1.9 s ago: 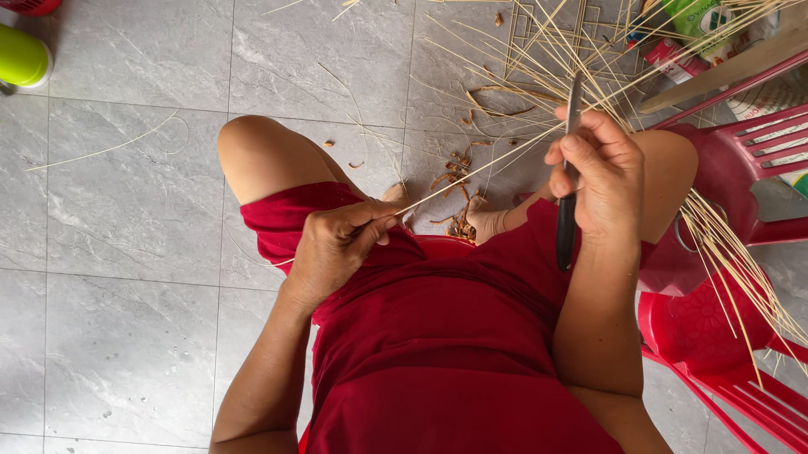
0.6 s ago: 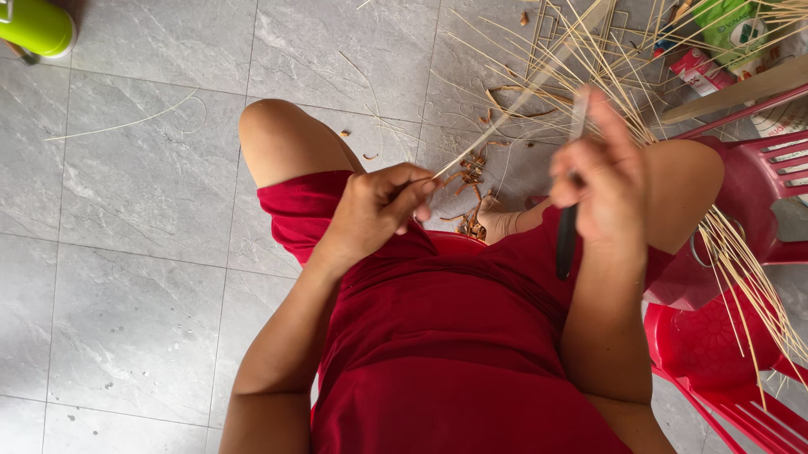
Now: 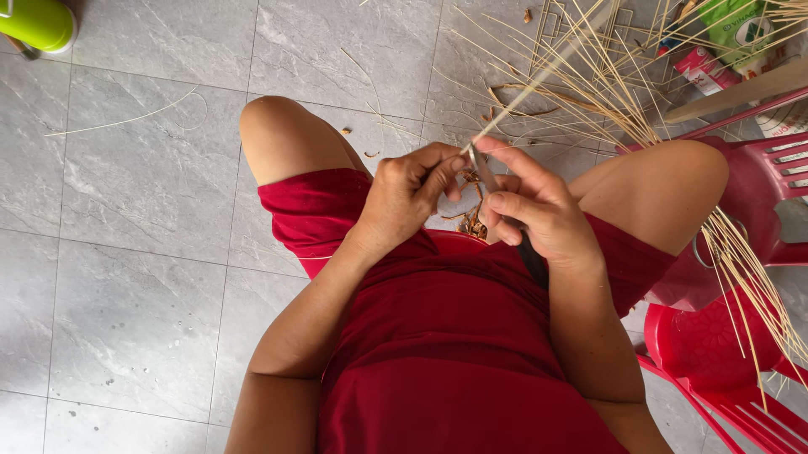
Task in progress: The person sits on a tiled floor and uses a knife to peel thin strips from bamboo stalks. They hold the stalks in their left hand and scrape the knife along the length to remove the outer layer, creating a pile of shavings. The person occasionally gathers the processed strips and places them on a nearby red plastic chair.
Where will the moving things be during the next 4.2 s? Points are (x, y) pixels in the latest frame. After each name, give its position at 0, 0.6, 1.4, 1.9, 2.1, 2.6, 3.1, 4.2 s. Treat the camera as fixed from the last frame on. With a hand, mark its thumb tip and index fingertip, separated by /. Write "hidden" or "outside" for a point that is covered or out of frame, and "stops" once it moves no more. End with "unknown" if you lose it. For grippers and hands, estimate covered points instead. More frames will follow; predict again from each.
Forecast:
black-handled knife: (502, 208) (506, 203) (530, 192) (540, 182) (585, 181) (514, 208) (502, 209) (596, 169)
single thin bamboo strip: (499, 117) (525, 127) (516, 118) (500, 134) (513, 114) (500, 111) (491, 112) (542, 129)
left hand: (462, 167)/(470, 162) (443, 178)/(450, 172) (420, 181)/(427, 174) (416, 180)/(421, 171) (409, 179)/(414, 169) (440, 171)/(454, 178) (438, 170)/(451, 179) (435, 190)/(446, 189)
right hand: (496, 195)/(484, 143) (492, 177)/(482, 143) (512, 177)/(537, 115) (521, 164)/(524, 110) (580, 131)/(600, 83) (503, 185)/(495, 132) (490, 194)/(476, 145) (591, 139)/(587, 94)

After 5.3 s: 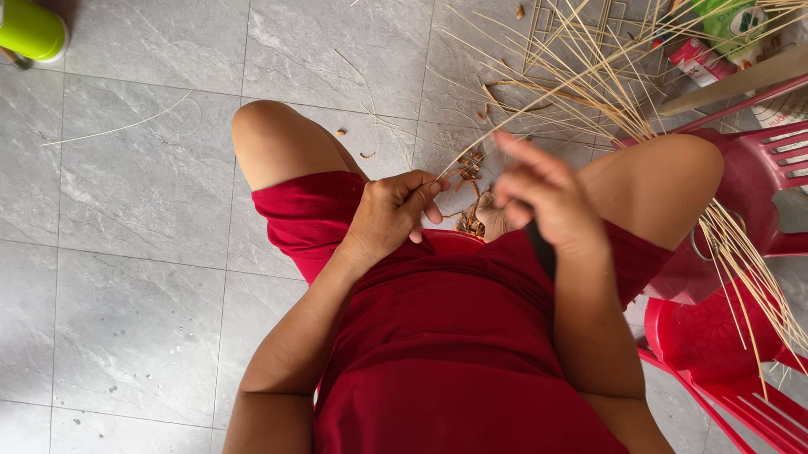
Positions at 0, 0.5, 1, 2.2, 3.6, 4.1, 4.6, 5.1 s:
black-handled knife: (525, 214) (542, 180) (558, 182) (507, 206) (536, 187) (512, 205) (580, 168) (524, 191)
single thin bamboo strip: (511, 117) (505, 145) (515, 147) (505, 135) (503, 131) (520, 133) (516, 120) (513, 122)
left hand: (437, 186)/(447, 187) (438, 199)/(450, 213) (432, 196)/(441, 187) (446, 188)/(458, 194) (434, 186)/(449, 184) (440, 186)/(452, 186) (424, 191)/(436, 185) (424, 188)/(428, 181)
right hand: (511, 177)/(500, 139) (535, 140)/(523, 117) (552, 143)/(544, 109) (493, 180)/(478, 155) (531, 149)/(520, 119) (503, 170)/(491, 138) (575, 129)/(571, 88) (505, 168)/(496, 124)

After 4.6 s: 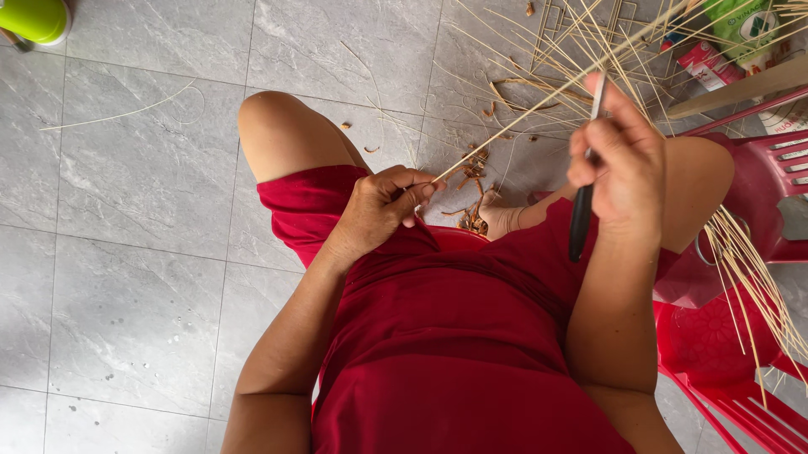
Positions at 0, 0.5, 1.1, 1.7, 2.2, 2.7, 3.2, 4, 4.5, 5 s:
black-handled knife: (588, 166) (531, 189) (543, 190) (506, 202) (520, 187) outside outside (703, 328) (696, 334) (735, 320)
single thin bamboo strip: (524, 117) (521, 119) (513, 124) (520, 119) (503, 124) (638, 140) (755, 213) hidden hidden hidden
bundle of bamboo strips: (720, 224) (720, 224) (720, 224) (720, 224) (720, 224) (720, 224) (720, 224) (720, 224) (782, 258) (780, 235)
left hand: (430, 187)/(441, 181) (430, 184)/(434, 178) (437, 184)/(442, 177) (424, 194)/(431, 196) (380, 231)/(388, 244) (290, 215)/(302, 216) (497, 43)/(496, 41) (671, 170)/(721, 127) (641, 209)/(671, 174) (641, 176)/(632, 165)
right hand: (584, 127)/(581, 86) (512, 165)/(504, 121) (533, 150)/(526, 114) (492, 173)/(479, 140) (506, 159)/(487, 127) outside outside (756, 309)/(745, 308) (730, 309)/(737, 319) (716, 314)/(724, 321)

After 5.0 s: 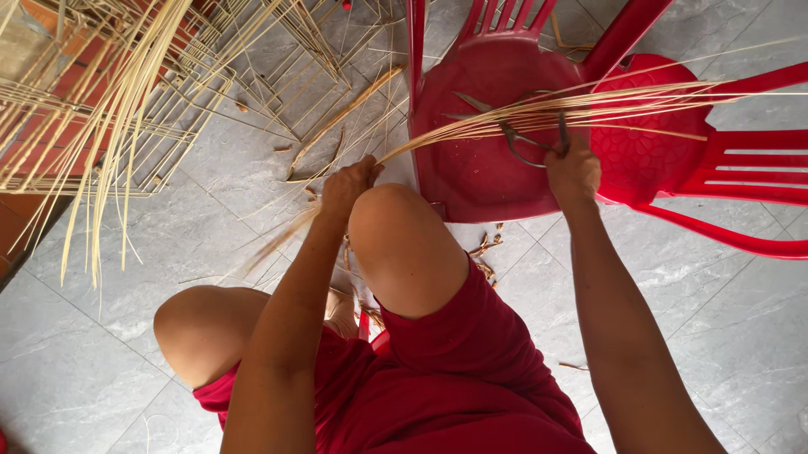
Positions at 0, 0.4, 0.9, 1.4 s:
black-handled knife: (564, 139) (526, 135) (563, 109) (557, 222)
bundle of bamboo strips: (467, 126) (435, 114) (412, 92) (443, 77)
metal scissors: (508, 125) (498, 121) (536, 107) (585, 170)
left hand: (383, 168)/(372, 169) (364, 145)/(359, 141) (348, 133)/(343, 133) (357, 129)/(349, 131)
right hand: (550, 151)/(561, 147) (519, 152)/(536, 112) (547, 127)/(564, 121) (555, 172)/(559, 182)

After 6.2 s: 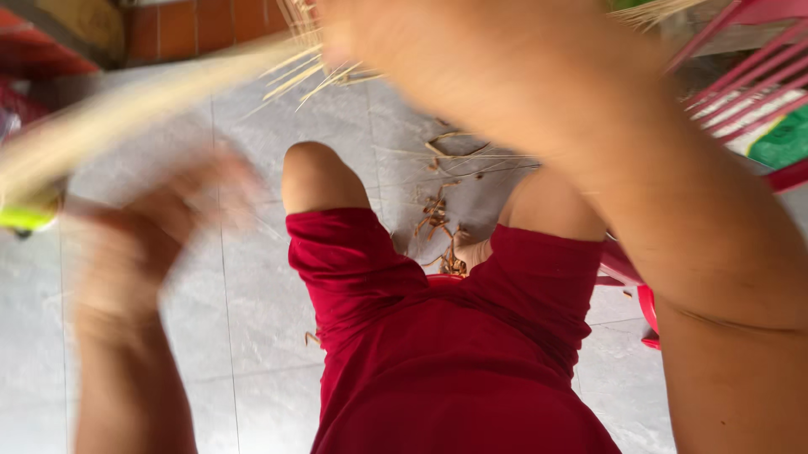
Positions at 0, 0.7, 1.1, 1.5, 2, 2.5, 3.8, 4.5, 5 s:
bundle of bamboo strips: hidden (384, 134) (430, 184) (429, 173) (432, 166) (445, 168) (447, 169) (453, 166) (455, 160)
left hand: (288, 268)/(308, 233) (345, 228)/(368, 227) (369, 274)/(392, 285) (400, 227)/(419, 230) (396, 232)/(416, 230) (394, 239)/(416, 239) (382, 252)/(400, 256) (385, 258)/(404, 253) (368, 264)/(387, 257)

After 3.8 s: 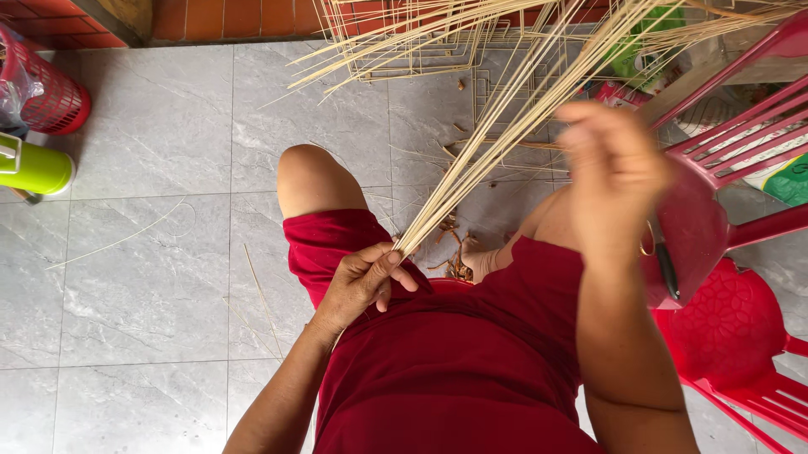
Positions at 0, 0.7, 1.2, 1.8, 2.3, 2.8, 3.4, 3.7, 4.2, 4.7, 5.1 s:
bundle of bamboo strips: (467, 179) (474, 176) (477, 171) (490, 166) (492, 166) (488, 174) stops
left hand: (394, 253)/(411, 259) (397, 259)/(415, 257) (379, 264)/(398, 258) (384, 267)/(396, 251) (386, 270)/(393, 251) (378, 272)/(384, 254) (382, 270)/(389, 258) (384, 271)/(389, 256) (376, 276)/(382, 261) stops
right hand: (592, 127)/(593, 114) (493, 157)/(495, 149) (639, 70)/(637, 75) (549, 113)/(552, 82) (538, 111)/(529, 105) (748, 21)/(748, 19) (550, 134)/(558, 115) (533, 138)/(538, 116) (574, 114)/(573, 113) (525, 145)/(525, 129) (527, 146)/(528, 125)

